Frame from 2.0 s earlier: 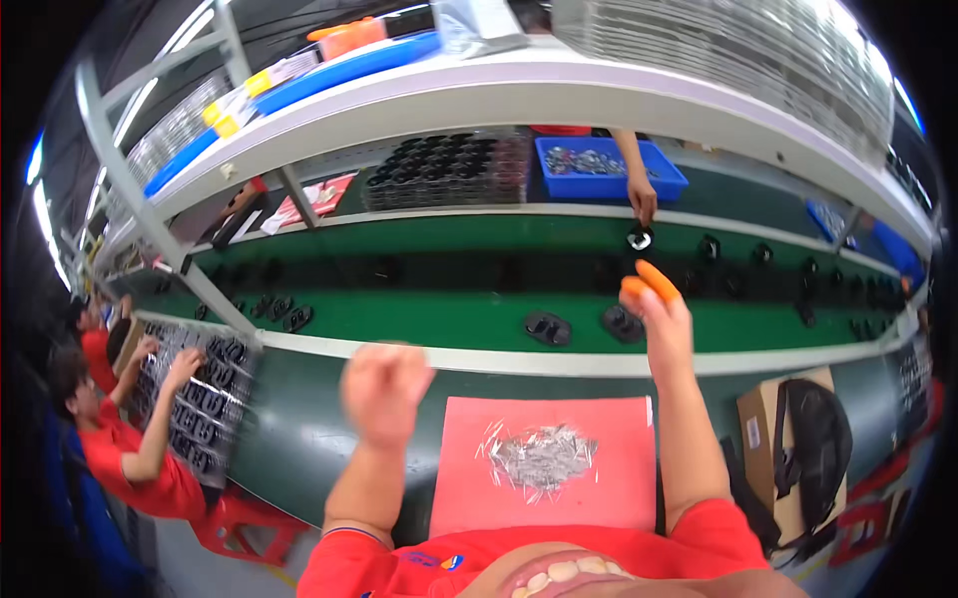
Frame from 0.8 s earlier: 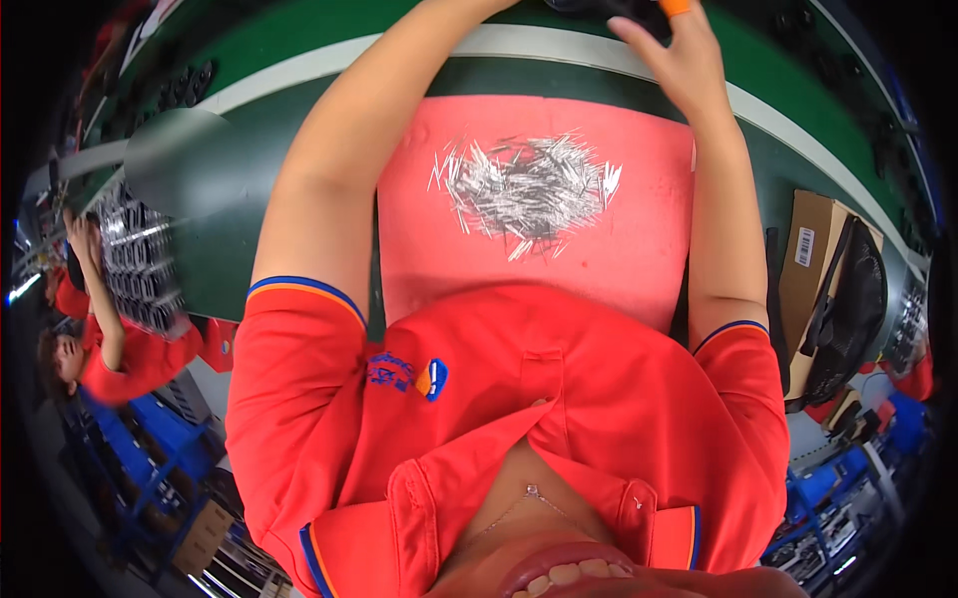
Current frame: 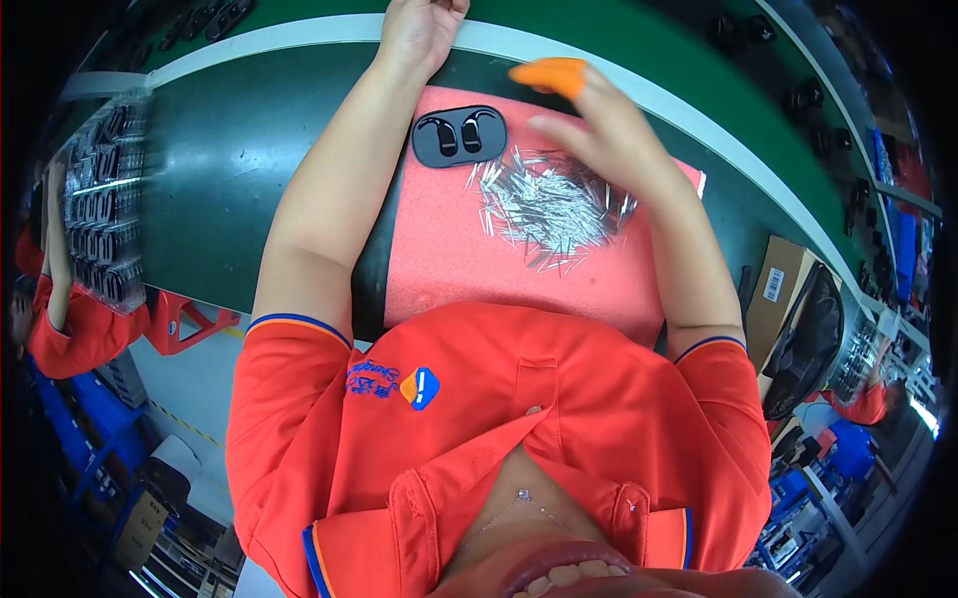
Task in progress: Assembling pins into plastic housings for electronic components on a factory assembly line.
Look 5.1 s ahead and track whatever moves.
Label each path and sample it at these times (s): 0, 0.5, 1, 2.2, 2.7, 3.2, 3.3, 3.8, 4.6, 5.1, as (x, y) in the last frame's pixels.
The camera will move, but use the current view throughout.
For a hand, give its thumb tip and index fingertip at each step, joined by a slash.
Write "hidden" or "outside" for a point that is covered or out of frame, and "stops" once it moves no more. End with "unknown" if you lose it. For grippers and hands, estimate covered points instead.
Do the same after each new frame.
black oval plastic housing: (523, 11) (462, 4) (479, 5) (552, 85) (594, 55) (629, 42) stops
black oval plastic housing: hidden hidden hidden outside outside outside outside outside (615, 83) (601, 91)
left hand: outside outside outside (555, 59)/(559, 44) (545, 31)/(553, 7) outside outside/(333, 0) outside (554, 58)/(562, 43) (547, 62)/(554, 45)
right hand: (539, 124)/(530, 77) (551, 149)/(563, 139) (570, 96)/(577, 85) (570, 45)/(568, 37) (618, 46)/(619, 24) (562, 148)/(567, 135) (560, 140)/(569, 132) (552, 137)/(559, 125) (588, 50)/(591, 36) (565, 53)/(566, 39)

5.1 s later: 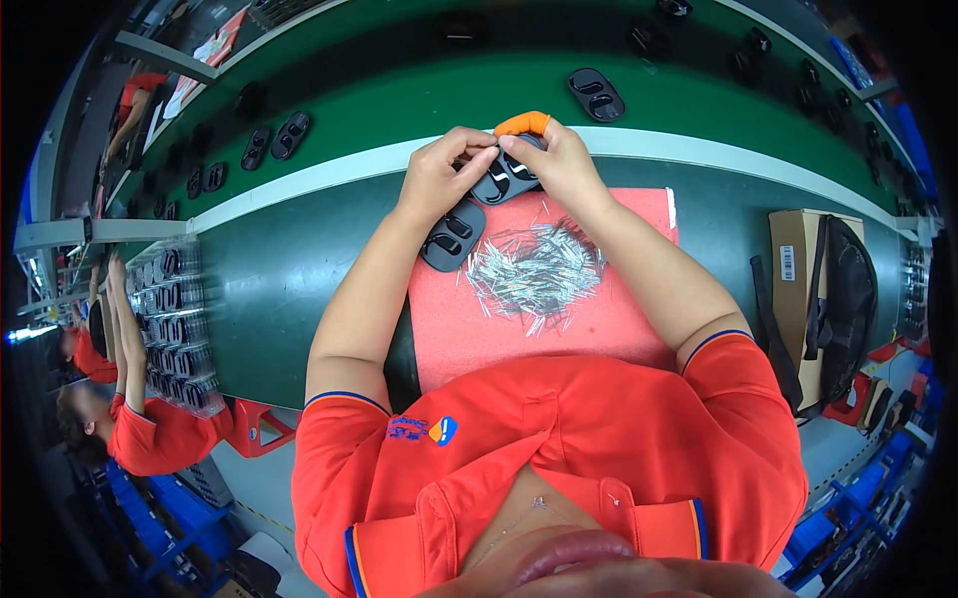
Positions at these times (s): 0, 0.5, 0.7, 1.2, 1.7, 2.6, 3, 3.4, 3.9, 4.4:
black oval plastic housing: (504, 175) (355, 115) (435, 91) stops
black oval plastic housing: (290, 135) (290, 135) (290, 135) (338, 118) (420, 113) (495, 166) (495, 165) (369, 112) (427, 91) (427, 91)
black oval plastic housing: (256, 147) (256, 147) (256, 147) (256, 147) (256, 147) (256, 147) (256, 147) (256, 147) (339, 109) (335, 104)
left hand: (493, 150)/(493, 133) (367, 109)/(354, 95) (349, 107)/(332, 92) (336, 117)/(309, 112) (406, 106)/(403, 96) (492, 148)/(492, 134) (489, 145)/(490, 124) (377, 110)/(364, 97) (341, 118)/(339, 120) (343, 112)/(333, 111)
right hand: (505, 136)/(505, 121) (542, 216)/(541, 202) (545, 216)/(551, 202) (513, 160)/(501, 147) (548, 100)/(542, 87) (515, 131)/(510, 116) (514, 125)/(512, 100) (556, 212)/(549, 182) (541, 198)/(538, 182) (509, 127)/(505, 112)

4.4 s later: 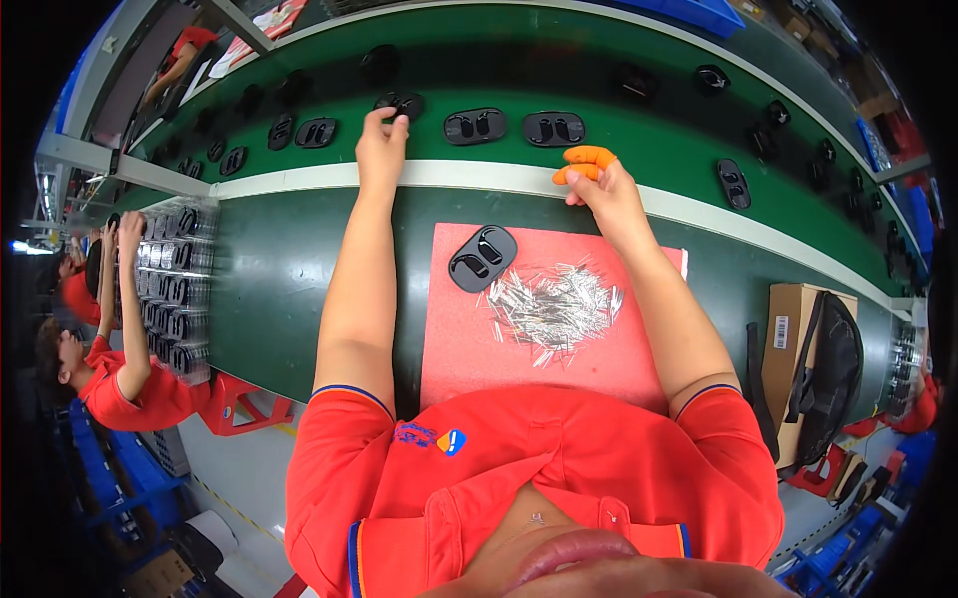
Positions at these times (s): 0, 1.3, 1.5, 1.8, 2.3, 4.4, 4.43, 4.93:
black oval plastic housing: (398, 108) (446, 101) (515, 138) (544, 182) (532, 196) (505, 106) stops
black oval plastic housing: (314, 132) (314, 132) (314, 132) (314, 132) (314, 132) (492, 175) (490, 177) (419, 120)
left hand: (403, 117)/(392, 113) (428, 94)/(413, 79) (498, 128)/(496, 122) (536, 168)/(538, 152) (529, 175)/(529, 161) (517, 167)/(515, 154) (516, 169)/(514, 156) (437, 110)/(433, 100)
right hand: (567, 172)/(564, 156) (583, 150)/(580, 136) (601, 138)/(598, 124) (557, 156)/(559, 136) (538, 163)/(541, 150) (534, 154)/(535, 144) (531, 156)/(533, 145) (510, 207)/(511, 191)

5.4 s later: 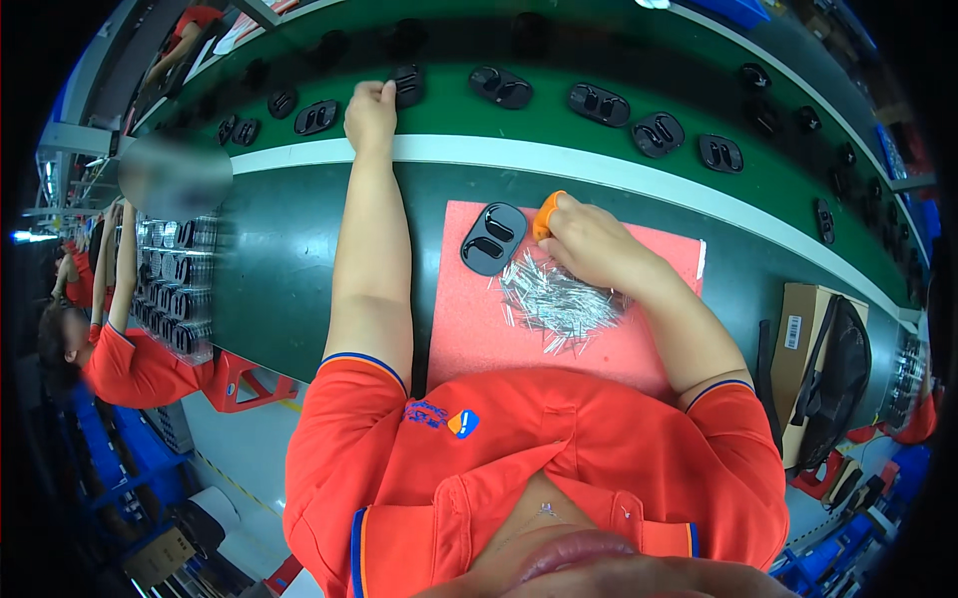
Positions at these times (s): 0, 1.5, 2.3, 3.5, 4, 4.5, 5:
black oval plastic housing: (404, 85) (569, 173) (574, 83) stops
black oval plastic housing: (316, 117) (316, 117) (316, 117) (584, 169) (569, 170) (500, 88) (500, 88)
black oval plastic housing: (281, 102) (281, 102) (281, 102) (281, 102) (281, 102) (281, 102) (356, 83)
left hand: (386, 82)/(371, 86) (554, 153)/(553, 141) (401, 77)/(387, 73) (561, 150)/(563, 137) (552, 148)/(558, 131) (412, 76)/(402, 66) (356, 90)/(339, 74)
right hand: (548, 239)/(551, 229) (573, 139)/(572, 131) (557, 250)/(549, 224) (580, 140)/(582, 126) (569, 140)/(574, 123) (547, 237)/(551, 226) (533, 238)/(545, 228)

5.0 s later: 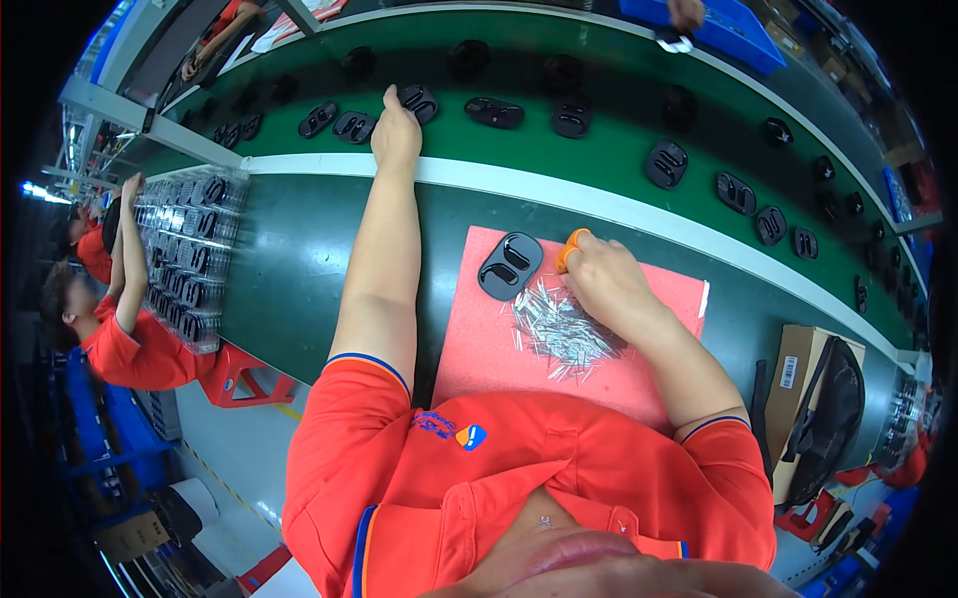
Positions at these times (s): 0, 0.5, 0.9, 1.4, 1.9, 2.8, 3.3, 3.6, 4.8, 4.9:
black oval plastic housing: (416, 103) (557, 137) (579, 154) (615, 219) (613, 215) (531, 148) stops
black oval plastic housing: (355, 127) (355, 127) (355, 127) (355, 127) (355, 127) (408, 120) (432, 118) (508, 115) (581, 219) (581, 218)
left hand: (404, 108)/(388, 89) (535, 128)/(530, 106) (550, 137)/(551, 122) (589, 196)/(598, 184) (586, 192)/(593, 179) (427, 97)/(428, 82) (427, 110)/(422, 107) (507, 115)/(516, 115) (573, 197)/(575, 186) (573, 198)/(575, 186)
right hand: (566, 275)/(577, 268) (580, 260)/(585, 253) (571, 258)/(577, 248) (632, 179)/(627, 167) (608, 184)/(607, 173) (566, 273)/(570, 263) (561, 272)/(565, 260) (563, 243)/(567, 235) (595, 188)/(593, 177) (595, 188)/(592, 178)

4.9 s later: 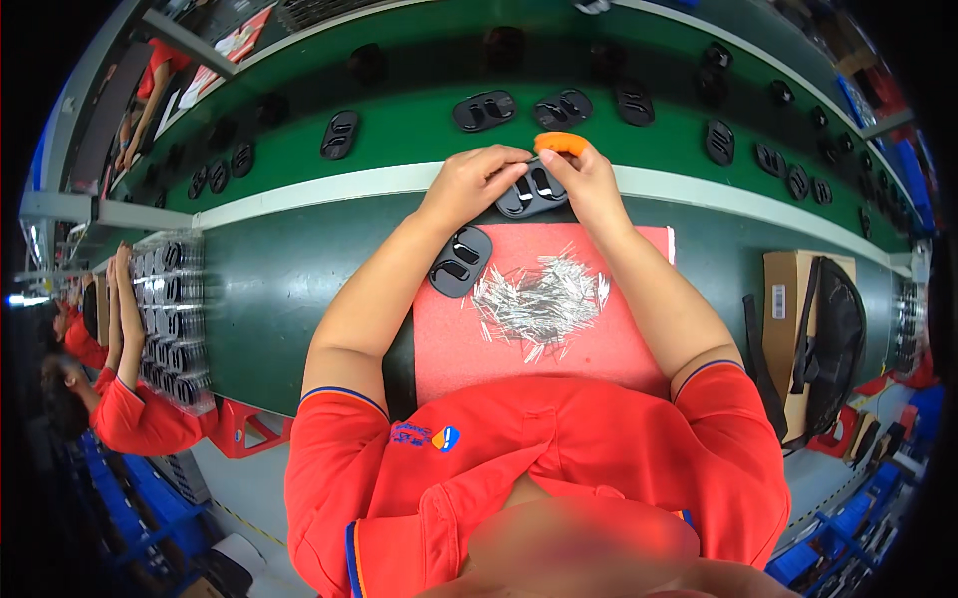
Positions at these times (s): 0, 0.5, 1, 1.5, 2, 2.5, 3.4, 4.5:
black oval plastic housing: (531, 188) (507, 136) (526, 107) stops
black oval plastic housing: (340, 135) (340, 135) (350, 126) (366, 122) (442, 107) (531, 185) (500, 151) (400, 125)
left hand: (522, 168)/(522, 156) (467, 133)/(467, 117) (384, 121)/(363, 114) (386, 130)/(377, 125) (440, 116)/(432, 116) (519, 171)/(524, 154) (477, 148)/(480, 121) (351, 120)/(342, 114)
right hand: (542, 153)/(538, 143) (537, 173)/(534, 149) (524, 267)/(523, 254) (517, 229)/(507, 219) (558, 138)/(551, 125) (551, 151)/(550, 140) (547, 145)/(542, 130) (543, 251)/(537, 239)

